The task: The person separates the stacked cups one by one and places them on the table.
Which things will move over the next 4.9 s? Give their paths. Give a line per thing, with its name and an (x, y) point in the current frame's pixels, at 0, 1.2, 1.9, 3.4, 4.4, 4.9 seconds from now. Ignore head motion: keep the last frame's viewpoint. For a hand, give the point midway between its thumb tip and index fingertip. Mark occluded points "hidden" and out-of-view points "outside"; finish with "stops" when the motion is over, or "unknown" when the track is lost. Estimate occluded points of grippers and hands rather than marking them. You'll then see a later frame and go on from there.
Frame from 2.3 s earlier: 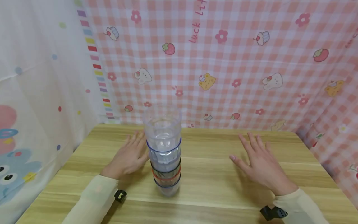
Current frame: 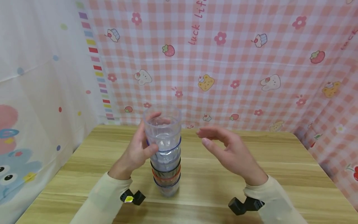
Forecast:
clear plastic cup: (163, 126) (163, 126) (163, 125) (163, 122) (166, 110) (174, 108)
right hand: (199, 135) (174, 120) (164, 118) (165, 116) (168, 102) (176, 98)

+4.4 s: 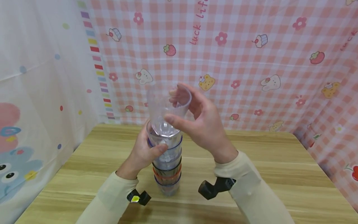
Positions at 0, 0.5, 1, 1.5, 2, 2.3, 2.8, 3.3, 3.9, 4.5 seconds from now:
clear plastic cup: (168, 110) (176, 107) (193, 108) (208, 111) (215, 115) (219, 118) (225, 123) (229, 128) (235, 131) (241, 137)
right hand: (170, 102) (178, 97) (193, 99) (208, 102) (214, 107) (218, 110) (224, 114) (228, 119) (234, 122) (240, 127)

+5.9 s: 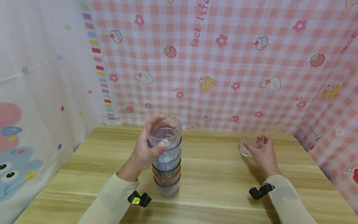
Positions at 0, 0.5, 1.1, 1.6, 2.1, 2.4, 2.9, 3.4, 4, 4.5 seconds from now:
right hand: (251, 136) (252, 135) (255, 134) (258, 131) (252, 129) (248, 128) (241, 127) (235, 126) (227, 125) (220, 125)

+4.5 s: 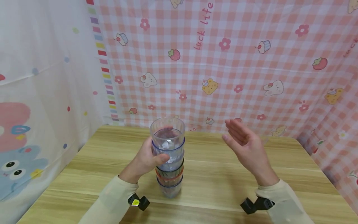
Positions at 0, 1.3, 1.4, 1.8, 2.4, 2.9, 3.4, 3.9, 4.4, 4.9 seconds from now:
clear plastic cup: (168, 138) (168, 138) (168, 138) (168, 138) (168, 138) (168, 137) (169, 136) (170, 133) (171, 127) (175, 123)
right hand: (222, 127) (191, 129) (189, 130) (182, 130) (174, 130) (170, 130) (171, 129) (172, 127) (174, 122) (176, 116)

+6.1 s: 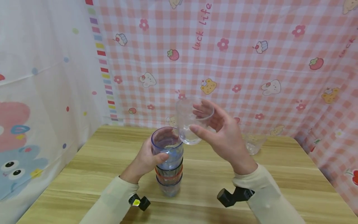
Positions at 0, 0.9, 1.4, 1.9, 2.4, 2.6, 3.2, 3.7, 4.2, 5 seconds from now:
clear plastic cup: (194, 121) (206, 126) (215, 132) (218, 136) (221, 139) (222, 141) (226, 144) (229, 146) (230, 144) (230, 140)
right hand: (194, 113) (207, 117) (213, 122) (216, 127) (218, 131) (220, 132) (225, 136) (227, 139) (227, 142) (226, 142)

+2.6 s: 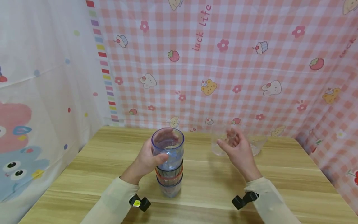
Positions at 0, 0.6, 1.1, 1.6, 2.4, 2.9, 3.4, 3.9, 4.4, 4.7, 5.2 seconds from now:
clear plastic cup: (223, 141) (226, 145) (229, 147) (230, 144) (230, 141) stops
right hand: (220, 132) (225, 136) (228, 140) (228, 142) (226, 143) (227, 142) (230, 141) (234, 143) (233, 140) (231, 141) (224, 138)

